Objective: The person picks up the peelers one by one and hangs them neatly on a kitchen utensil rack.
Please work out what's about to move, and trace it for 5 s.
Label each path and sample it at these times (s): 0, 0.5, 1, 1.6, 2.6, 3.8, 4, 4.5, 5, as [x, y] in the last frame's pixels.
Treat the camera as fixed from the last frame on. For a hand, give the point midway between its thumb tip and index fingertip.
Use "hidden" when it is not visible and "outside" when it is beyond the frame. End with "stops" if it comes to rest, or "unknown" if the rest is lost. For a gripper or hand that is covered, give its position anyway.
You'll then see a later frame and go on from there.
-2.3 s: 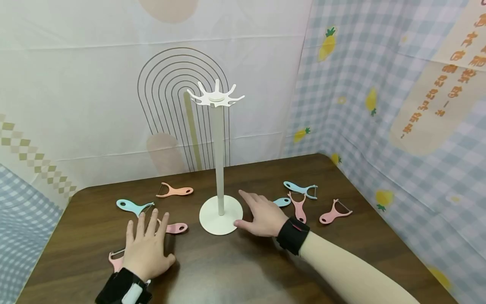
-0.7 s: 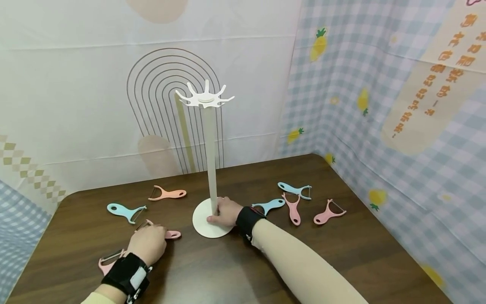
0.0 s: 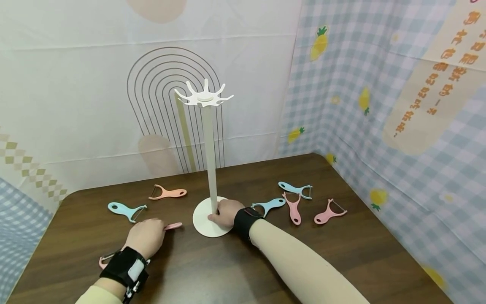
pink peeler: [169, 227] [168, 212] [171, 162] [187, 107] [189, 96] [190, 94] [192, 97] [195, 111] [197, 114]
left hand: [165, 231] [169, 216] [173, 167] [189, 111] [190, 104] [191, 109] [194, 112] [193, 126] [180, 156]

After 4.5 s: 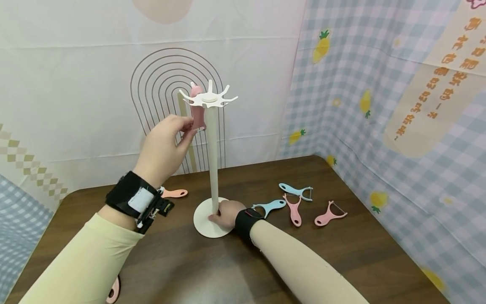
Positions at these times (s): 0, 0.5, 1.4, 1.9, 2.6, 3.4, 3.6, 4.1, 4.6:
orange peeler: [172, 193] [172, 193] [172, 193] [174, 192] [175, 194] [175, 200] [173, 206] [175, 207] [178, 206]
left hand: [197, 126] [182, 156] [177, 196] [176, 198] [174, 200] [172, 210] stops

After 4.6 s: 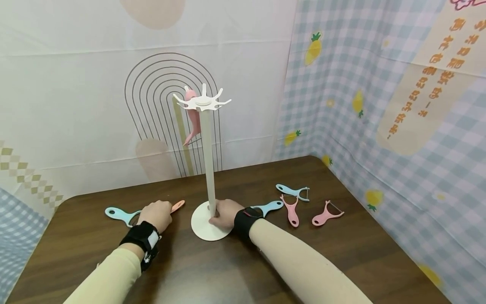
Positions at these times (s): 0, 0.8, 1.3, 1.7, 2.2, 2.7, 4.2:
orange peeler: [174, 208] [169, 205] [161, 175] [167, 161] [166, 149] [162, 137] [165, 115]
left hand: [170, 215] [166, 211] [162, 179] [167, 163] [166, 153] [163, 142] [165, 123]

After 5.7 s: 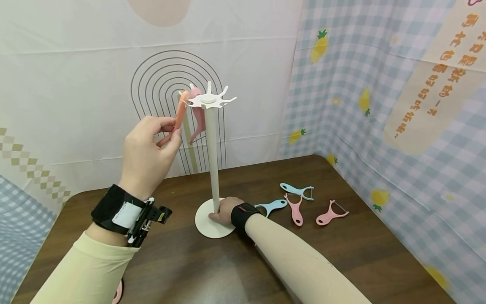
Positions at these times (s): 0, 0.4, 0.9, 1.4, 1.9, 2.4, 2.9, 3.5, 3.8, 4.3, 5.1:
orange peeler: [180, 117] [191, 126] stops
light blue peeler: hidden hidden [139, 214] [139, 214] [143, 211] [144, 213] [135, 204] [140, 207] [139, 204] [141, 176] [159, 140]
left hand: [180, 128] [165, 144] [144, 181] [136, 205] [142, 209] [142, 209] [142, 212] [138, 215] [136, 212] [140, 181] [160, 147]

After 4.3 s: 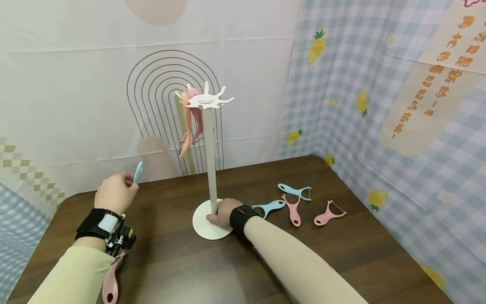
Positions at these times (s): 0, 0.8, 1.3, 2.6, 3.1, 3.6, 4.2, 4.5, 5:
light blue peeler: [137, 177] [155, 141] [162, 129] [177, 118] [180, 119] [192, 134] stops
left hand: [136, 182] [156, 148] [163, 139] [178, 129] [182, 131] [175, 139] [140, 208] [135, 240] [126, 274]

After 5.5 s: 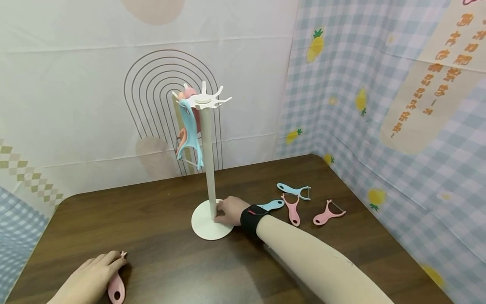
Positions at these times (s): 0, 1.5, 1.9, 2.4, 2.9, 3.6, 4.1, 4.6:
pink peeler: [115, 281] [129, 272] [129, 256] [142, 249] [149, 230] [153, 204] [160, 159] [180, 145]
left hand: [127, 273] [126, 269] [123, 254] [141, 245] [145, 231] [150, 203] [156, 166] [173, 151]

